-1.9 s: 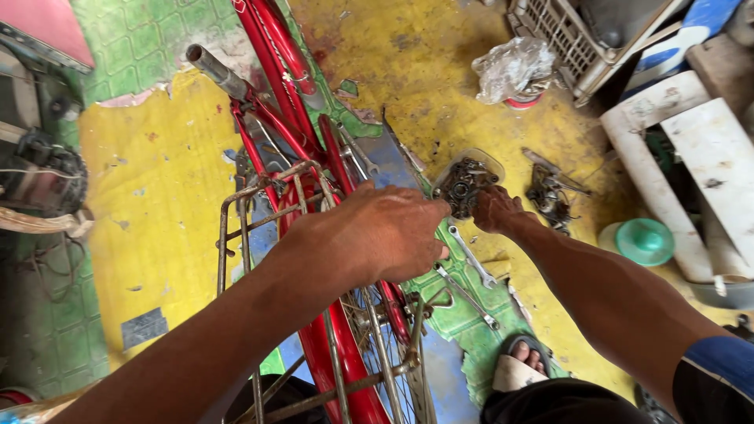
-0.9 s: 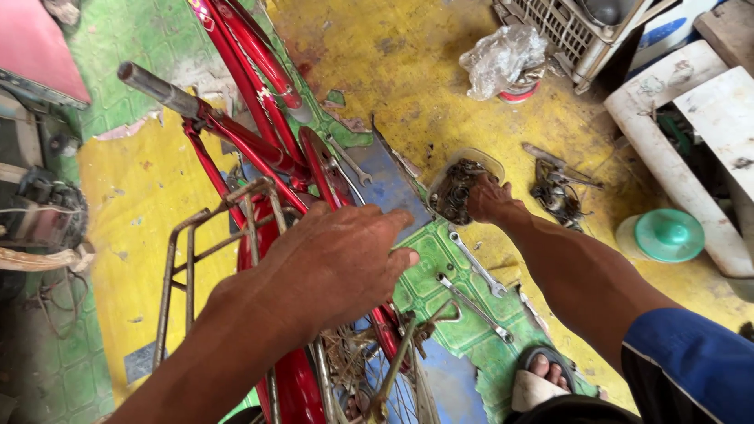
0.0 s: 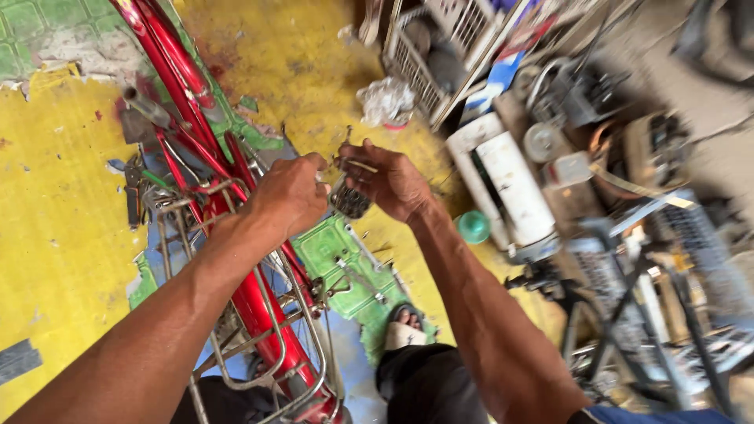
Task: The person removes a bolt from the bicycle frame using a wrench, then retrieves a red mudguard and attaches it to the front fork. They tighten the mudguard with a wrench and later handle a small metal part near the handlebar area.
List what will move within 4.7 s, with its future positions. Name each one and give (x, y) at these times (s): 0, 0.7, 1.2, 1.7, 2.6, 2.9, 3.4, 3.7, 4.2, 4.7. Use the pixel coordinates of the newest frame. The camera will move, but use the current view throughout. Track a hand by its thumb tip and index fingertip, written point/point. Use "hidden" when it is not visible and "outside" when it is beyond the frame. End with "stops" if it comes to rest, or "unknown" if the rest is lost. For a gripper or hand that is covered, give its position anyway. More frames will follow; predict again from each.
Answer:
small metal bolt with nut and washers: (345, 147) (268, 70) outside outside outside outside outside outside outside outside
left hand: (322, 189)/(317, 168) (259, 108)/(248, 100) outside outside outside outside outside outside outside outside
right hand: (367, 139)/(347, 149) (304, 67)/(297, 60) outside outside outside outside outside outside outside outside/(193, 2)

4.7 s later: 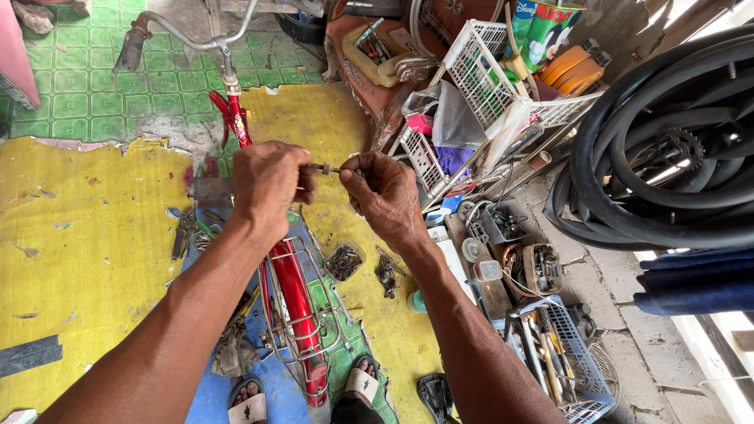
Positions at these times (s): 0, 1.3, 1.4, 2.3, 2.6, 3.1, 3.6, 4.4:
small metal bolt with nut and washers: (326, 170) (329, 177) (329, 178) (329, 194) (330, 211) (323, 215) (309, 218) (310, 216)
left hand: (300, 156)/(304, 157) (315, 166)/(321, 179) (317, 165)/(320, 180) (313, 178)/(316, 195) (323, 207)/(320, 209) (318, 215)/(316, 221) (302, 220)/(302, 224) (303, 223)/(304, 228)
right hand: (343, 172)/(343, 176) (343, 176)/(343, 185) (344, 177)/(344, 188) (358, 195)/(353, 199) (346, 209)/(341, 208) (334, 211)/(330, 219) (319, 216)/(316, 215) (318, 215)/(317, 229)

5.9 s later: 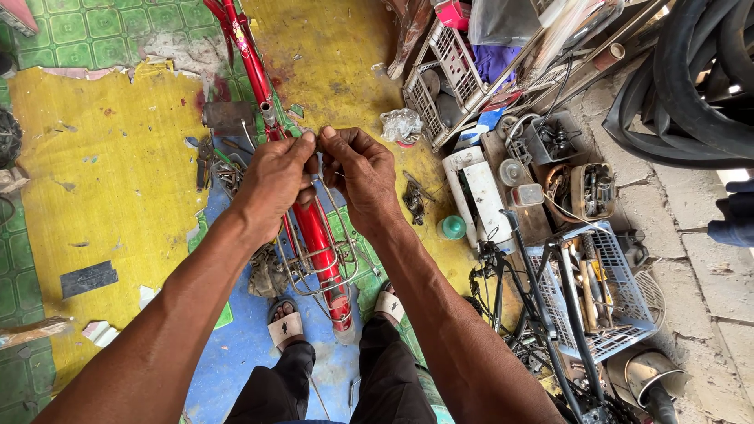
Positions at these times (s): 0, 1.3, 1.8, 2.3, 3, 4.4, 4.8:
small metal bolt with nut and washers: (317, 141) (308, 108) (294, 98) (265, 91) (244, 86) outside outside
left hand: (310, 134)/(315, 166) (304, 113)/(321, 118) (294, 109)/(311, 113) (268, 95)/(281, 101) (249, 99)/(272, 94) outside outside
right hand: (330, 132)/(325, 146) (303, 140)/(313, 153) (298, 133)/(316, 137) (290, 108)/(295, 130) (293, 94)/(285, 136) outside outside

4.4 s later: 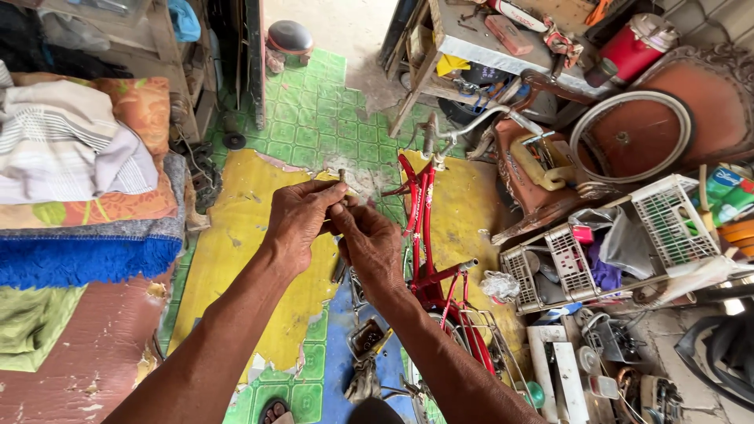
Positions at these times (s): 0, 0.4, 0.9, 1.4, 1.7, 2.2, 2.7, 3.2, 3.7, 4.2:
small metal bolt with nut and washers: (343, 185) (341, 161) (376, 117) (412, 68) (427, 61) (442, 49) (472, 39) (493, 73) (484, 95) (461, 116)
left hand: (341, 188)/(345, 187) (337, 167)/(340, 169) (374, 110)/(372, 116) (407, 63)/(402, 66) (423, 58)/(420, 65) (439, 51)/(438, 56) (469, 40)/(468, 46) (491, 67)/(488, 75) (485, 89)/(480, 96) (464, 110)/(458, 116)
right hand: (339, 206)/(333, 222) (358, 168)/(360, 167) (382, 100)/(384, 100) (419, 62)/(422, 69) (430, 57)/(432, 66) (448, 38)/(449, 49) (477, 31)/(477, 43) (496, 69)/(496, 82) (467, 96)/(464, 109) (439, 116)/(437, 125)

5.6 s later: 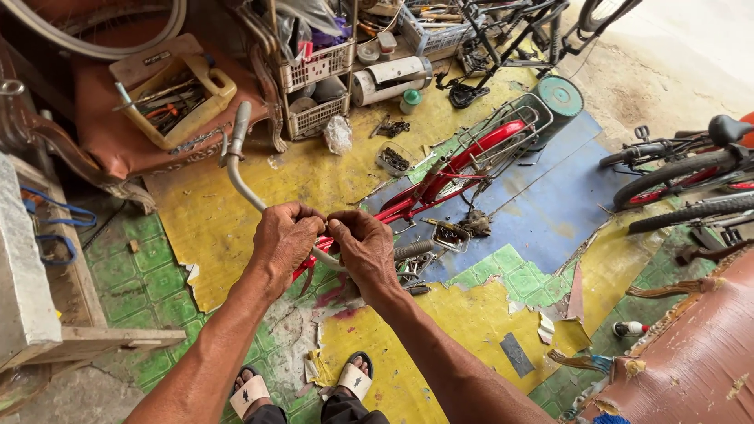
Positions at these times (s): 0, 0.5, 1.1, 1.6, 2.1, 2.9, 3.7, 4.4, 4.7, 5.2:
small metal bolt with nut and washers: (326, 223) (359, 210) (389, 168) (395, 139) (385, 150) (324, 159) (330, 162) (279, 195) (235, 204) (143, 204)
left hand: (321, 221)/(324, 223) (354, 206)/(347, 210) (381, 165)/(377, 169) (389, 144)/(386, 145) (379, 162)/(378, 154) (318, 165)/(318, 166) (326, 163)/(323, 178) (276, 201)/(278, 207) (232, 207)/(234, 215) (140, 213)/(146, 213)
right hand: (332, 221)/(329, 220) (371, 207)/(364, 207) (397, 166)/(389, 167) (403, 139)/(396, 138) (394, 149)/(391, 146) (329, 154)/(330, 152) (335, 154)/(332, 154) (285, 185)/(284, 188) (236, 208)/(239, 213) (146, 209)/(157, 211)

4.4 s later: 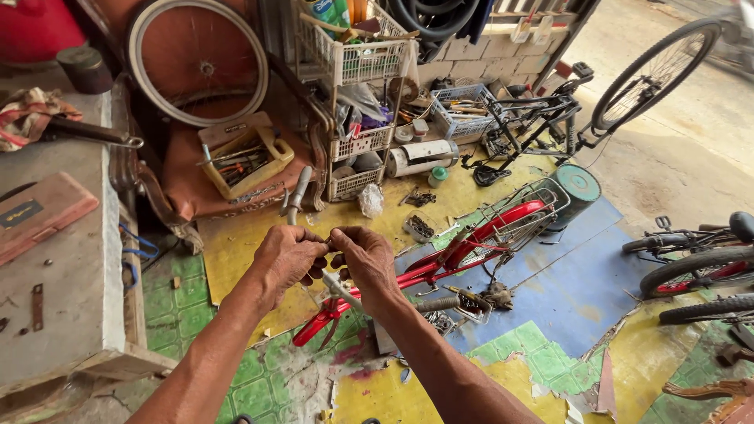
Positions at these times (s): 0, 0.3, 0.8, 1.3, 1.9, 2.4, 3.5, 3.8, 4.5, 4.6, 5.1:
small metal bolt with nut and washers: (328, 241) (289, 245) (214, 238) (196, 240) (212, 218) (252, 183) (325, 121) (324, 105) (321, 106) (324, 107) (350, 133)
left hand: (324, 246)/(324, 251) (286, 248)/(286, 255) (211, 246)/(214, 247) (182, 235)/(196, 245) (204, 214)/(209, 229) (247, 181)/(252, 192) (319, 120)/(319, 126) (320, 107)/(319, 112) (316, 106)/(318, 111) (318, 108)/(321, 112) (346, 131)/(345, 136)
right hand: (335, 233)/(332, 236) (291, 248)/(290, 254) (217, 243)/(223, 246) (204, 232)/(210, 226) (217, 210)/(221, 215) (254, 177)/(258, 182) (326, 119)/(325, 128) (326, 100)/(326, 110) (337, 112)/(341, 123) (337, 113)/(341, 124) (362, 136)/(365, 148)

